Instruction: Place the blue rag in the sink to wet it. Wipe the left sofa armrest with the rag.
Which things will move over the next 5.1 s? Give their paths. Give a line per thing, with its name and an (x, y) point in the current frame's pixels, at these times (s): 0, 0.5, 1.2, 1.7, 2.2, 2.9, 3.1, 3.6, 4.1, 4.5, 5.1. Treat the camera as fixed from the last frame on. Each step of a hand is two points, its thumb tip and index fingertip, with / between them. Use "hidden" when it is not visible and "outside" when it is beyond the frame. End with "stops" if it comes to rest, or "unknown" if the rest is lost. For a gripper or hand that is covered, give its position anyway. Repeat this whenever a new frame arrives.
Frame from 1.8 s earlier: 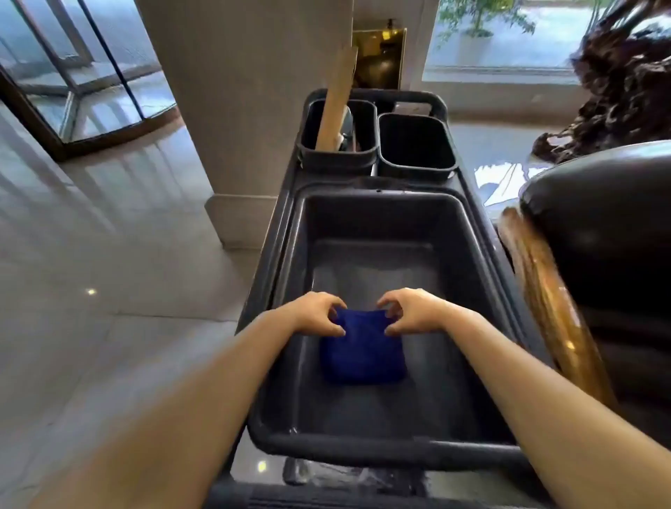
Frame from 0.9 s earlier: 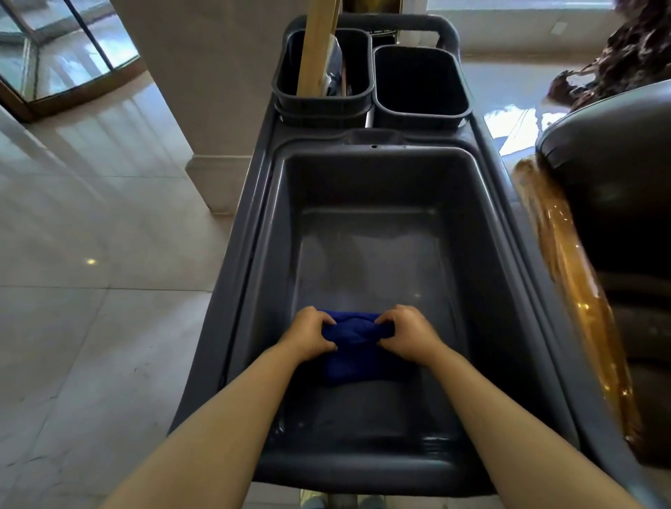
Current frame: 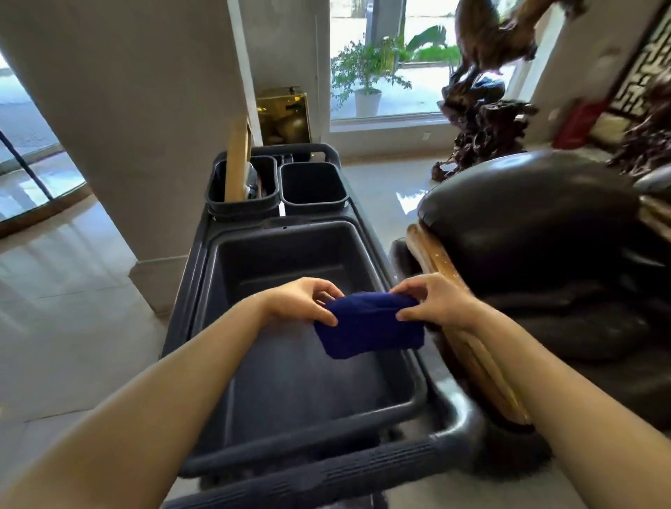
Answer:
blue rag: (368, 324) (586, 347) (557, 337) (490, 325) (489, 327) (478, 312) (473, 302) (461, 282) (453, 267) (446, 259) (452, 271)
left hand: (333, 324)/(345, 305) (543, 346)/(546, 326) (533, 339)/(533, 328) (479, 329)/(469, 312) (470, 318)/(464, 313) (473, 305)/(459, 292) (467, 295)/(454, 283) (456, 275)/(444, 265) (454, 266)/(442, 256) (443, 258)/(434, 247) (449, 267)/(438, 254)
right hand: (398, 320)/(386, 301) (616, 343)/(612, 325) (569, 333)/(567, 320) (503, 323)/(497, 306) (497, 315)/(497, 306) (477, 303)/(479, 290) (473, 294)/(475, 281) (460, 274)/(465, 262) (458, 263)/(461, 254) (447, 253)/(447, 243) (452, 267)/(451, 253)

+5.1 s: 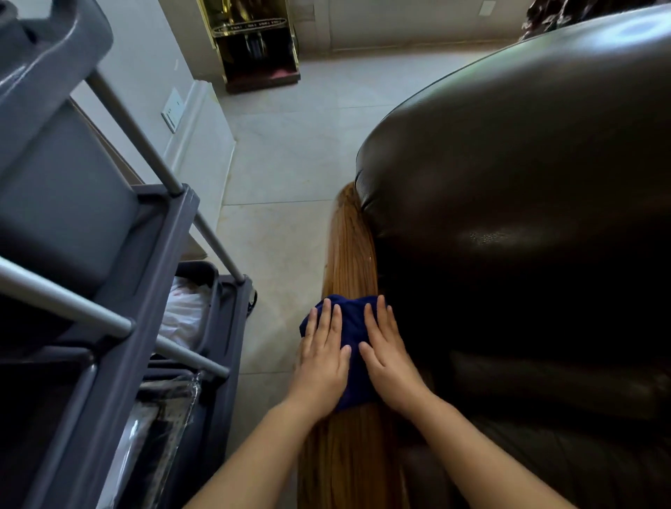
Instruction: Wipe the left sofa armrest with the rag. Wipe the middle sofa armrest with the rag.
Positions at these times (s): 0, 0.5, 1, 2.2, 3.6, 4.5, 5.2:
blue rag: (352, 351) (354, 355) (353, 375) (384, 470) hidden outside outside
left hand: (347, 339)/(332, 297) (349, 369)/(339, 307) (346, 386)/(340, 339) (368, 458)/(379, 427) unknown
right hand: (359, 338)/(368, 296) (371, 360)/(366, 305) (363, 377)/(379, 334) (406, 455)/(399, 425) unknown

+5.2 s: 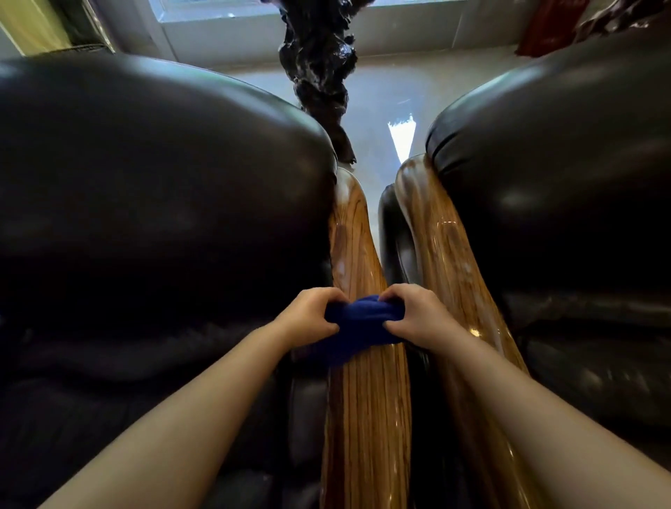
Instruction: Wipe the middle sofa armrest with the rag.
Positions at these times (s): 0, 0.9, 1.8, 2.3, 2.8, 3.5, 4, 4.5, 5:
blue rag: (355, 327) (362, 323) (355, 291) (354, 269) (352, 239) (354, 254) (363, 271) (483, 268) (582, 404)
left hand: (339, 326)/(354, 305) (329, 310)/(314, 289) (345, 282)/(327, 258) (347, 276)/(332, 250) (342, 247)/(335, 215) (346, 255)/(347, 234) (349, 262)/(349, 251) (446, 253)/(451, 235) (557, 393)/(561, 375)
right hand: (381, 325)/(374, 304) (390, 300)/(401, 270) (359, 272)/(373, 249) (362, 261)/(379, 237) (357, 238)/(365, 206) (362, 250)/(359, 232) (379, 253)/(378, 249) (515, 238)/(510, 230) (606, 372)/(597, 365)

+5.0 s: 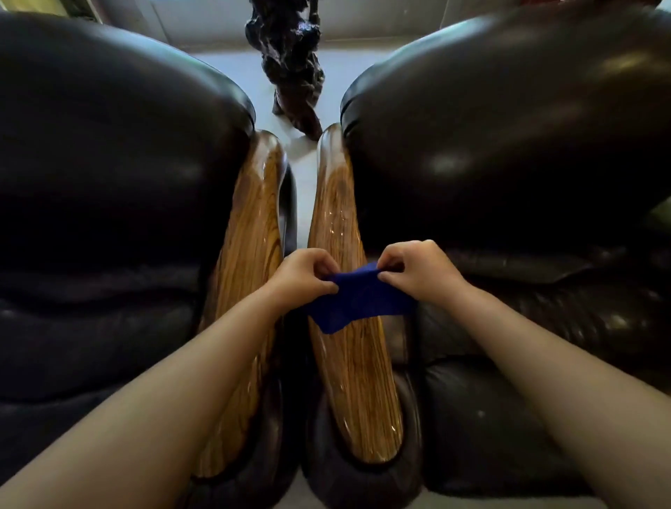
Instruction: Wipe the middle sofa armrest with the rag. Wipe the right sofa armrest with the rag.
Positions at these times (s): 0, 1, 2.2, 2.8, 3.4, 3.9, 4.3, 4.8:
blue rag: (356, 297) (357, 318) (339, 213) (339, 189) (340, 188) (345, 159) (454, 83) hidden
left hand: (338, 288)/(342, 274) (346, 299)/(330, 272) (332, 218)/(327, 194) (332, 191)/(329, 167) (325, 187)/(327, 175) (326, 151)/(328, 142) (411, 53)/(427, 39) unknown
right hand: (380, 274)/(375, 269) (365, 294)/(384, 269) (349, 220)/(354, 196) (344, 189)/(346, 166) (353, 185)/(349, 176) (365, 147)/(364, 138) (518, 53)/(504, 44) unknown

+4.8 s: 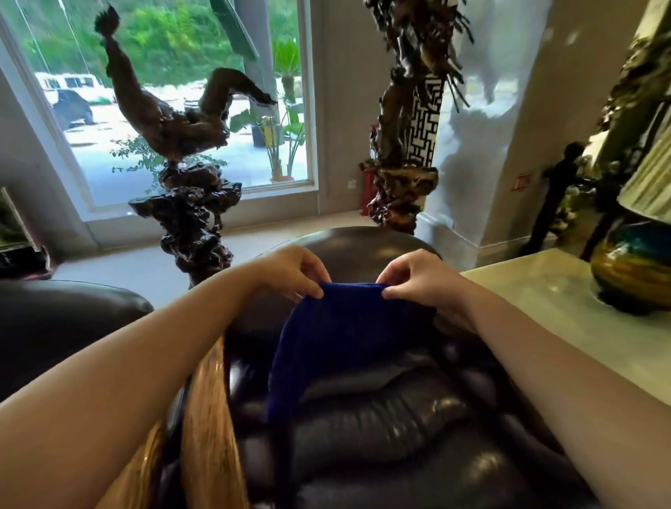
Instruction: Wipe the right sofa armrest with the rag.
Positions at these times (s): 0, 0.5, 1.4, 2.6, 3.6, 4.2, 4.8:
blue rag: (341, 334) (631, 366) (614, 301) (538, 355) (510, 327) (480, 300) (469, 290)
left hand: (319, 295)/(329, 288) (594, 321)/(606, 315) (593, 278)/(598, 274) (516, 334)/(517, 330) (501, 322)/(489, 309) (473, 293)/(463, 281) (464, 288)/(456, 273)
right hand: (380, 295)/(373, 291) outside/(666, 318) (642, 275)/(632, 272) (533, 330)/(528, 328) (504, 313)/(503, 304) (475, 287)/(476, 279) (471, 289)/(466, 277)

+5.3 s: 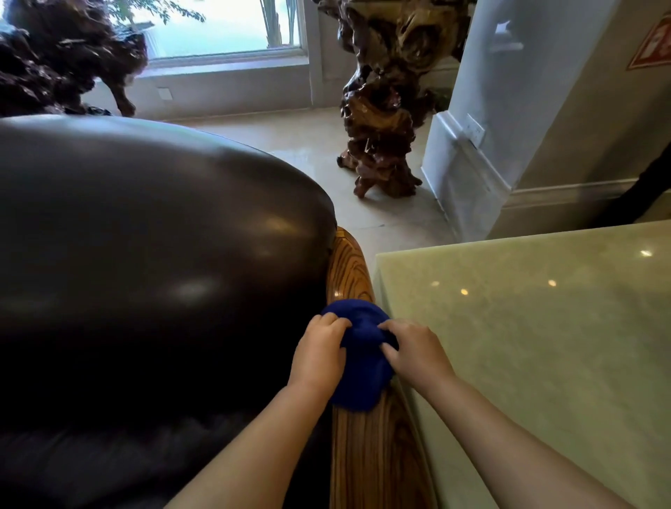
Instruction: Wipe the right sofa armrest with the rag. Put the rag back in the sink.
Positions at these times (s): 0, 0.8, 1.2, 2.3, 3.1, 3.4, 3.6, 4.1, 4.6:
blue rag: (361, 354) (69, 431) hidden hidden hidden hidden hidden hidden hidden
left hand: (343, 337)/(353, 315) outside unknown
right hand: (379, 339)/(373, 323) (233, 202)/(145, 184) unknown

